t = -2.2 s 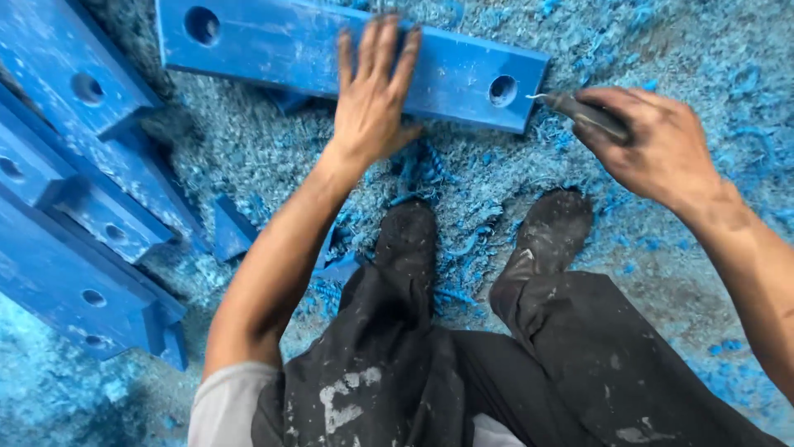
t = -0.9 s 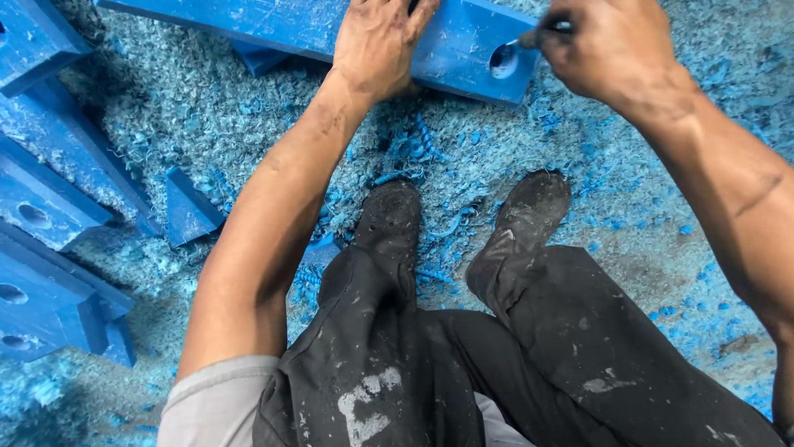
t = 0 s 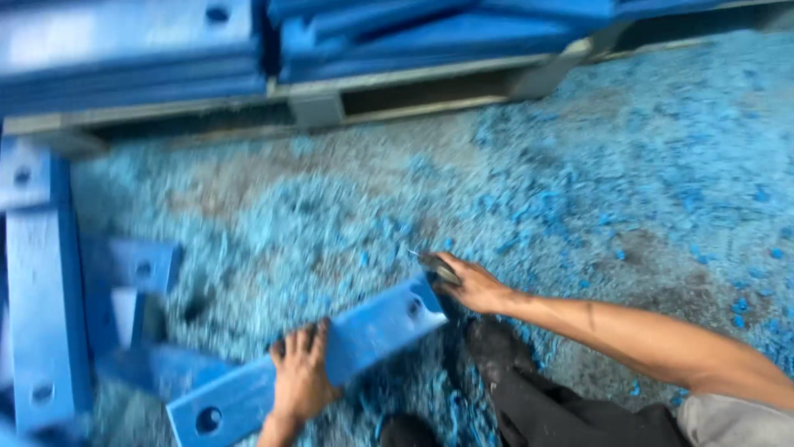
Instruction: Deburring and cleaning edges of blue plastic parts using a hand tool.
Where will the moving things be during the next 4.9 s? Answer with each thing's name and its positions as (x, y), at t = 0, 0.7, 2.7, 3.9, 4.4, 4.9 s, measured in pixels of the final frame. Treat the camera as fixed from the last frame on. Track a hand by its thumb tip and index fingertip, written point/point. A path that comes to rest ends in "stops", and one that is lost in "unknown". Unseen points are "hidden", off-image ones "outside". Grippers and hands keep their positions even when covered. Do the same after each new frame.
gray deburring tool: (437, 267) (764, 300) (553, 206) (420, 273) (422, 262) (472, 226)
blue plastic bar with two holes: (310, 360) (758, 79) hidden hidden hidden hidden
blue plastic bar with two holes: hidden hidden outside (344, 361) (332, 353) (325, 335)
left hand: (334, 385)/(323, 312) outside outside (391, 343)/(351, 301) (385, 334)/(349, 292) (375, 318)/(342, 273)
right hand: (436, 290)/(430, 255) (738, 287)/(729, 281) (548, 202)/(544, 194) (427, 279)/(421, 267) (436, 269)/(429, 255) (473, 237)/(480, 239)

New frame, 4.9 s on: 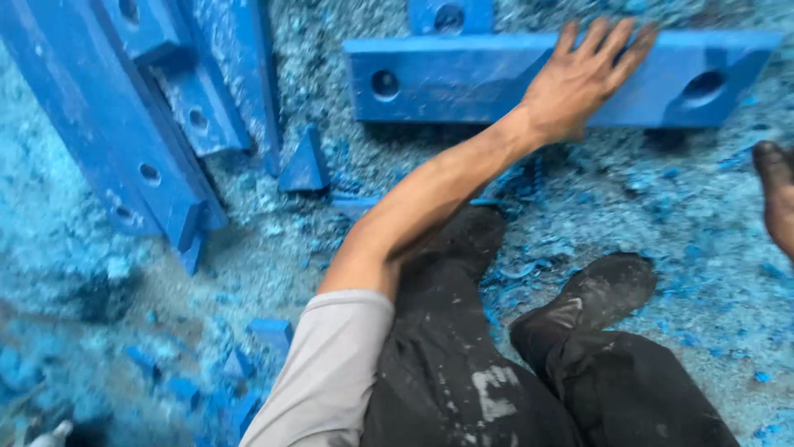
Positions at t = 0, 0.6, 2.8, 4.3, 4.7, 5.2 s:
gray deburring tool: (779, 164) (778, 411) outside outside outside outside
blue plastic bar with two holes: (552, 81) outside hidden hidden hidden hidden
blue plastic bar with two holes: (144, 25) hidden (157, 12) (737, 289) (728, 298) (706, 289)
left hand: (573, 123)/(649, 33) (793, 291)/outside (222, 38)/(153, 32) (569, 265)/(642, 212) (586, 273)/(654, 195) (580, 267)/(649, 194)
right hand: (758, 174)/(753, 184) (753, 382)/(778, 381) outside outside outside outside

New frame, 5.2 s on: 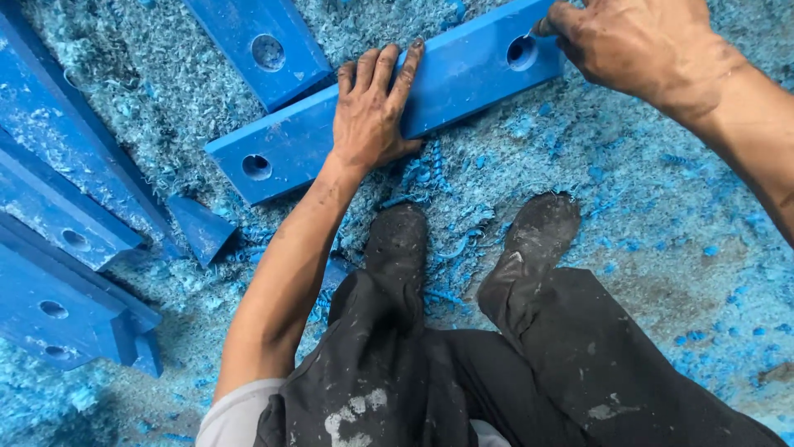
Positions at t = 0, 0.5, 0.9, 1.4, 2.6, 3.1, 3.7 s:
gray deburring tool: (548, 25) (518, 156) (563, 87) (557, 52) (604, 38) (620, 90) (535, 81)
blue plastic bar with two holes: (391, 99) (392, 98) (385, 101) (384, 97) (376, 99) (300, 34) (286, 30)
left hand: (415, 145)/(414, 45) (418, 140)/(423, 41) (412, 138)/(424, 45) (412, 136)/(420, 40) (405, 144)/(407, 44) outside (375, 94)/outside
right hand: (567, 38)/(560, 18) (542, 149)/(544, 144) (564, 97)/(562, 73) (575, 65)/(569, 51) (592, 48)/(586, 33) (614, 104)/(618, 80) (533, 99)/(533, 65)

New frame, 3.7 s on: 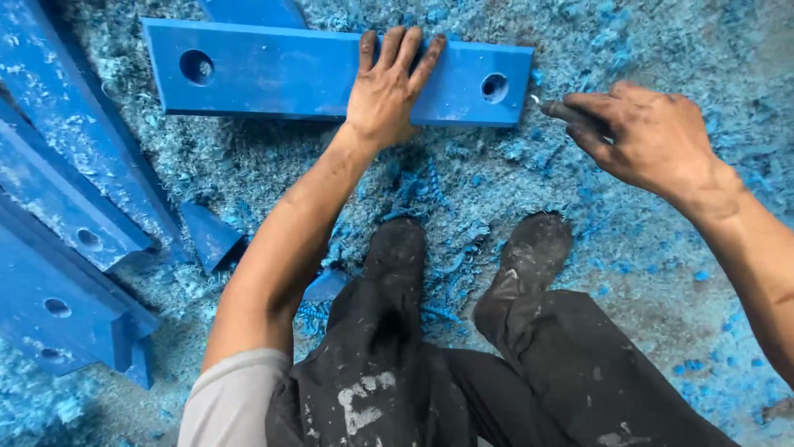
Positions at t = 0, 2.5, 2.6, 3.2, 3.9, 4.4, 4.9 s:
gray deburring tool: (576, 114) hidden (538, 94) (546, 63) (616, 32) (689, 238) outside
blue plastic bar with two holes: (340, 75) (343, 67) (342, 61) (366, 51) (369, 57) (497, 156) outside
left hand: (415, 131)/(437, 35) (421, 90)/(440, 48) (422, 99)/(445, 26) (418, 101)/(441, 12) (420, 106)/(444, 4) (510, 210)/(619, 147) unknown

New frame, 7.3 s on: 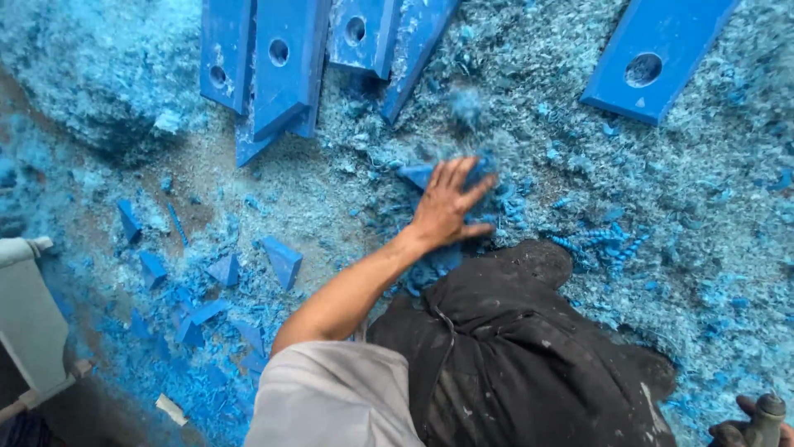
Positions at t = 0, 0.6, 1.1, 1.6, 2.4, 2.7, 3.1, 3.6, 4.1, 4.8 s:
blue plastic bar with two holes: (366, 27) (366, 27) (439, 7) (676, 73) (712, 193) (701, 188) (707, 184) (719, 183) (722, 172) (719, 176)
blue triangular plastic offcut: (422, 176) (381, 279) (449, 336) (449, 336) hidden hidden hidden hidden hidden hidden
blue triangular plastic offcut: (442, 258) (340, 258) hidden hidden hidden hidden hidden hidden hidden hidden
left hand: (491, 219)/(490, 163) (388, 303)/(391, 294) (487, 72)/(449, 52) (755, 254)/outside (753, 258)/outside (742, 249)/outside (739, 251)/outside (749, 251)/outside (750, 238)/outside outside

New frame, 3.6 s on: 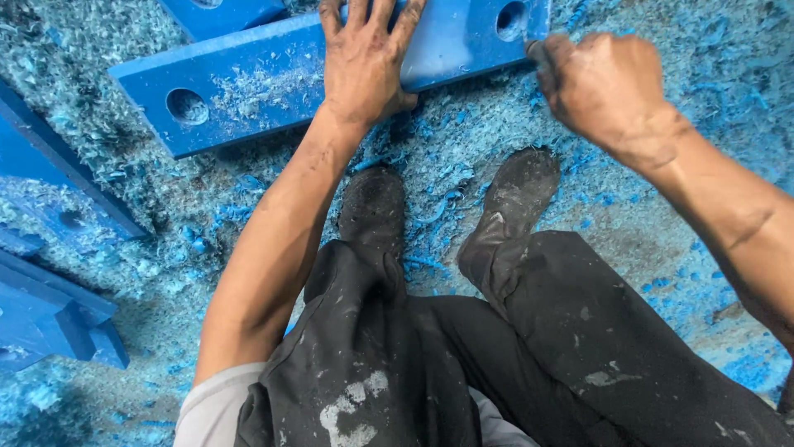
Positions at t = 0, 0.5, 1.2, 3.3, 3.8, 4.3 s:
gray deburring tool: (536, 52) (563, 60) (609, 74) outside (484, 32) outside
blue plastic bar with two holes: (341, 62) (330, 53) (328, 65) hidden hidden (281, 16)
left hand: (408, 100)/outside (396, 90)/outside outside unknown

